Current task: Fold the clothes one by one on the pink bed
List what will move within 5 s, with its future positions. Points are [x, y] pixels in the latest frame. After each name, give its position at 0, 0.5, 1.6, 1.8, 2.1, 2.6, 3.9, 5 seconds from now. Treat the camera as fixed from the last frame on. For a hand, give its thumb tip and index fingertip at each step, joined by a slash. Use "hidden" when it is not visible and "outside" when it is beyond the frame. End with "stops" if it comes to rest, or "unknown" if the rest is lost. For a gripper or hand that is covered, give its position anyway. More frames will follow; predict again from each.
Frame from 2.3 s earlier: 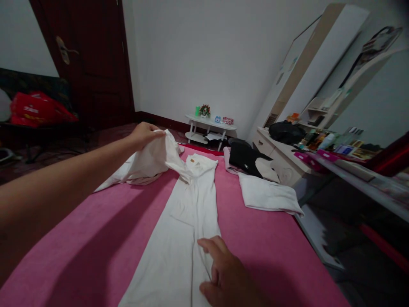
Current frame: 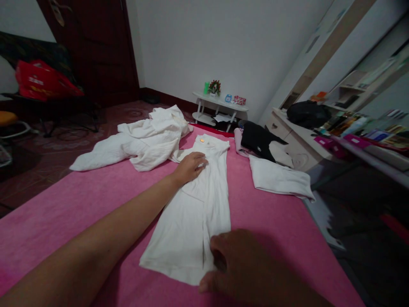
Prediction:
left hand: [203, 168]/[208, 163] [212, 161]/[209, 154] [179, 154]/[178, 142] [170, 160]/[167, 155] [173, 149]/[168, 145] [192, 156]/[196, 148] [213, 225]/[229, 230] [181, 217]/[205, 214]
right hand: [202, 281]/[218, 266] [218, 267]/[224, 269] [205, 179]/[206, 167] [206, 171]/[212, 158] [210, 170]/[219, 157] [200, 178]/[207, 157] [216, 164]/[220, 147] [219, 253]/[211, 229]

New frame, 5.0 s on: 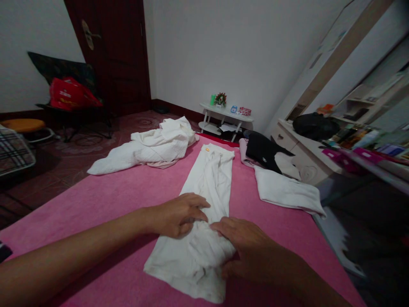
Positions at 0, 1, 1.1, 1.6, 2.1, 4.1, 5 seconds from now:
white long-sleeved top: [206, 209] [205, 209] [206, 209] [204, 211] [203, 209] [212, 189] [210, 190]
left hand: [185, 225]/[209, 223] [200, 186]/[199, 189] [203, 194]/[202, 189] [205, 208]/[214, 194] [188, 219]/[199, 212] [205, 170]/[203, 173] [213, 180]/[214, 169]
right hand: [223, 264]/[215, 238] [224, 201]/[226, 197] [222, 207]/[224, 200] [221, 207]/[219, 196] [230, 220]/[225, 211] [229, 175]/[228, 172] [213, 175]/[213, 167]

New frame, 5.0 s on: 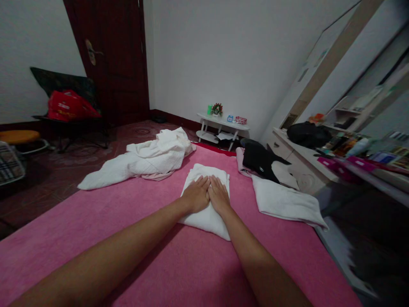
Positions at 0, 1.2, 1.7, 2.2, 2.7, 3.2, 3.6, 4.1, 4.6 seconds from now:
white long-sleeved top: [207, 203] [207, 196] [227, 215] [227, 220] [249, 209] [287, 187] [292, 194] stops
left hand: [209, 192]/[211, 179] [204, 166]/[199, 153] [253, 255]/[257, 254] [210, 187]/[204, 180] [230, 183]/[228, 167] [238, 195]/[239, 184] [236, 202]/[238, 196] stops
right hand: [210, 186]/[210, 177] [227, 178]/[233, 170] [270, 193]/[270, 195] [247, 207]/[258, 199] [276, 200]/[274, 185] [286, 187]/[287, 178] [268, 196]/[274, 182] [262, 190]/[264, 182] [257, 192]/[258, 178]

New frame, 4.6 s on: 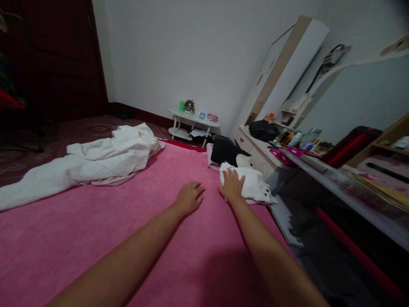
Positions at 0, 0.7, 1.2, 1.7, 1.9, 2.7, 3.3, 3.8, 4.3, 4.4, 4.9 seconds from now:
white long-sleeved top: [248, 183] [238, 184] stops
white shirt with rounded hem flaps: [86, 164] [86, 164] [104, 164] [123, 165] [134, 166] [117, 173] [170, 193] [169, 193] [178, 222] [178, 221] [178, 213]
left hand: [203, 196]/[205, 189] [186, 187]/[191, 177] unknown
right hand: [222, 183]/[223, 171] [200, 186]/[199, 180] [200, 187]/[199, 182] [200, 187]/[199, 182] [206, 182]/[204, 179] [174, 206]/[167, 196] [204, 179]/[202, 170] [204, 187]/[208, 203] [206, 200]/[206, 185] [204, 201]/[203, 191] [222, 176]/[225, 181]

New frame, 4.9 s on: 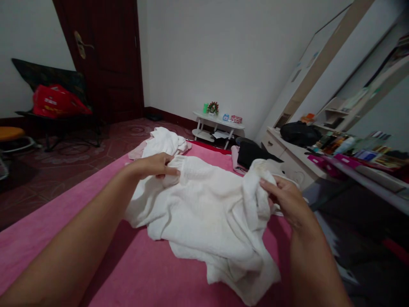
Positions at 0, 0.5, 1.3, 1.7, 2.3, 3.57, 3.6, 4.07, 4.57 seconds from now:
white shirt with rounded hem flaps: [206, 213] [201, 192] [201, 183] [203, 182] [203, 175] [210, 183] [210, 183] [214, 183] [206, 188]
left hand: [178, 176]/[171, 176] [186, 157]/[181, 135] [201, 193]/[204, 183] [200, 193]/[204, 183] [221, 206]/[213, 202] [196, 204]/[201, 193] [194, 204]/[200, 194] [202, 199]/[211, 192] [192, 226]/[198, 214]
right hand: [259, 182]/[261, 187] [240, 179]/[250, 161] [207, 204]/[203, 193] [218, 213]/[204, 204] [238, 188]/[238, 186] [267, 186]/[259, 180] [269, 186]/[261, 180] [284, 185]/[280, 176] [239, 217]/[234, 193]

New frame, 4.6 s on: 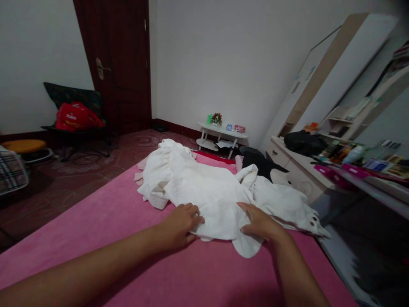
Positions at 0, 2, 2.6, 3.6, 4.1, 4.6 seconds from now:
white shirt with rounded hem flaps: [211, 198] [189, 237] [201, 226] [197, 234] [196, 229] [194, 224]
left hand: [197, 236]/[203, 224] [177, 182]/[181, 165] [187, 172]/[191, 159] outside/[176, 297] [178, 214]/[186, 209] outside

